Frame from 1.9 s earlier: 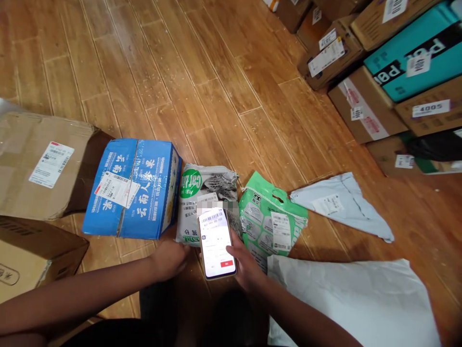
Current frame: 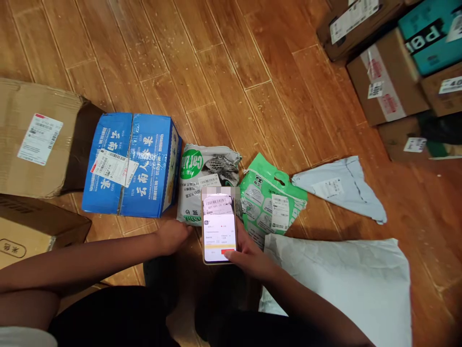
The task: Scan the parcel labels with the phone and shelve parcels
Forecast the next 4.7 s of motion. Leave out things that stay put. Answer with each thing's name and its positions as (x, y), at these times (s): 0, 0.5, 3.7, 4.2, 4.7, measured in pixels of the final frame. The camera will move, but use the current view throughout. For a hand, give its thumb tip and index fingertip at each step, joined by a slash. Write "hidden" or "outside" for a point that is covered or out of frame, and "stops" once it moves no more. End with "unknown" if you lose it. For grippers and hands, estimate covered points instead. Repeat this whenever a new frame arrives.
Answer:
left hand: (189, 236)/(188, 233) (173, 240)/(173, 236) unknown

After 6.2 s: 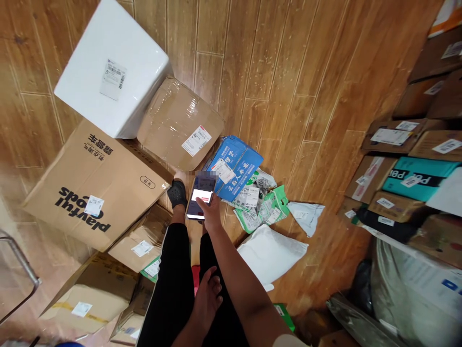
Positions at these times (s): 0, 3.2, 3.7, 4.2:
smartphone: (201, 196) hidden hidden (18, 54)

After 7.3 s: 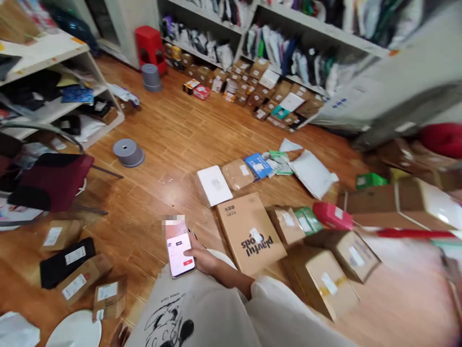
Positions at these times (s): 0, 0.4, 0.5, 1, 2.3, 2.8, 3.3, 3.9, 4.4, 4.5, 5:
smartphone: (179, 247) (258, 291) (283, 303) (358, 315) (286, 257) (285, 256) (286, 255) (284, 256) (280, 252) stops
right hand: (184, 257)/(182, 239) (267, 297)/(257, 279) (290, 308)/(280, 291) (368, 320)/(349, 302) (289, 257)/(285, 254) (288, 254)/(284, 252) (291, 265)/(284, 253) (289, 265)/(282, 253) (284, 259)/(279, 249) stops

